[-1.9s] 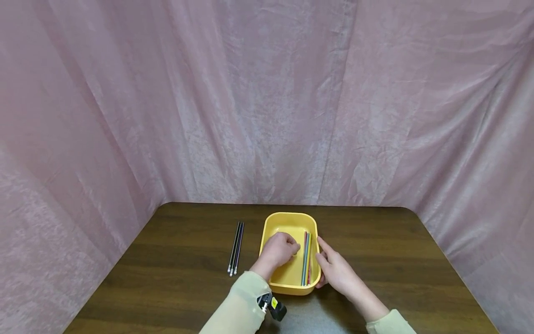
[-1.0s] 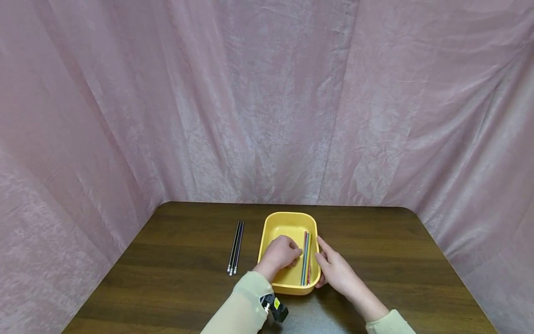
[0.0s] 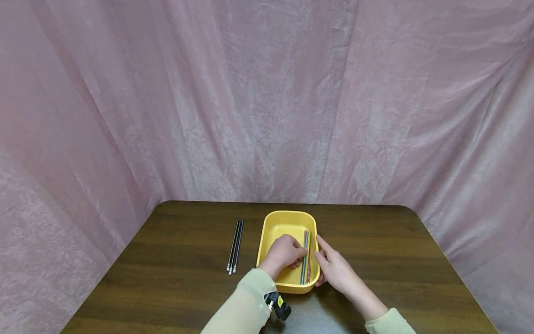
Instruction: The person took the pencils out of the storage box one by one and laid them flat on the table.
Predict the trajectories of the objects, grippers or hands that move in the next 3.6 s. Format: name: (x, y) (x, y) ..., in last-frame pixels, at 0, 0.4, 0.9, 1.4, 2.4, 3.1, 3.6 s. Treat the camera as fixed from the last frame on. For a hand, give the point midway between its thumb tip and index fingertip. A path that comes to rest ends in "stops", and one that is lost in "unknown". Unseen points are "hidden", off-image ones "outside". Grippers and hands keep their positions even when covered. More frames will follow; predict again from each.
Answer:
light blue pencil: (305, 257) (305, 257) (305, 257) (304, 257) (301, 255) (294, 249) hidden
left hand: (302, 254) (301, 256) (302, 256) (301, 257) (297, 253) (292, 244) unknown

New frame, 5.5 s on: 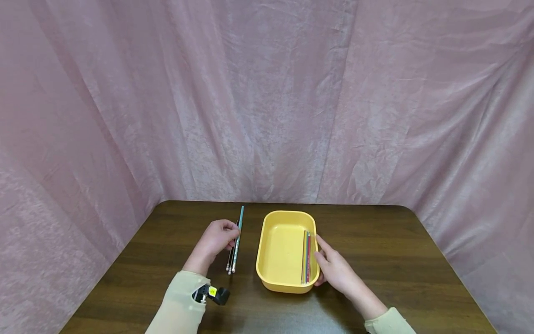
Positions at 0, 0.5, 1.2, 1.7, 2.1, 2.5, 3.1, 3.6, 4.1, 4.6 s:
light blue pencil: (238, 238) (232, 240) (225, 242) (225, 245) (226, 246) (226, 245) stops
left hand: (237, 232) (230, 235) (224, 238) (223, 241) stops

